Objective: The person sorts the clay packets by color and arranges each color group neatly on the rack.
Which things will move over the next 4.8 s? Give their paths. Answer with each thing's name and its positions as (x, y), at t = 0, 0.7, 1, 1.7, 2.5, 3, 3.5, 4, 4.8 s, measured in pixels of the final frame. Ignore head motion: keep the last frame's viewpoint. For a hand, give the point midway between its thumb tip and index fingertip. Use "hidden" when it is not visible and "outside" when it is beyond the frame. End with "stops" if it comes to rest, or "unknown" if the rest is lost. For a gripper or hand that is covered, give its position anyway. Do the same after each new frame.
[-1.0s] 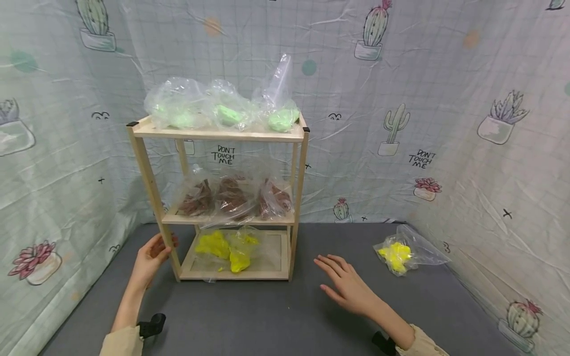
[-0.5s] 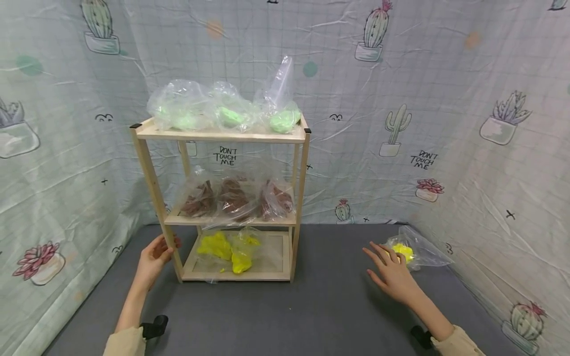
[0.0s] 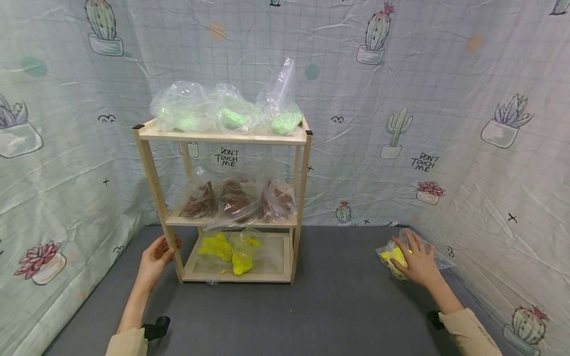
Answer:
clear plastic packet of yellow clay: (401, 256) (400, 257) (400, 257) (395, 263) (381, 269) (369, 277) (347, 288) (320, 299) (262, 281)
right hand: (392, 251) (393, 257) (393, 258) (390, 267) (376, 271) (364, 283) (342, 295) (313, 309) (257, 291)

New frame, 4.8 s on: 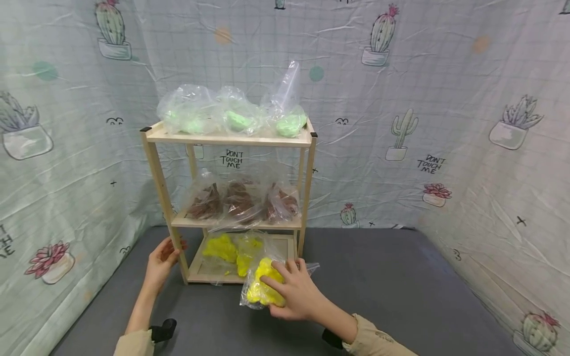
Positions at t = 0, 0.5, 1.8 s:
clear plastic packet of yellow clay: (266, 283) (254, 255) (271, 247)
right hand: (261, 292) (248, 256) (260, 246)

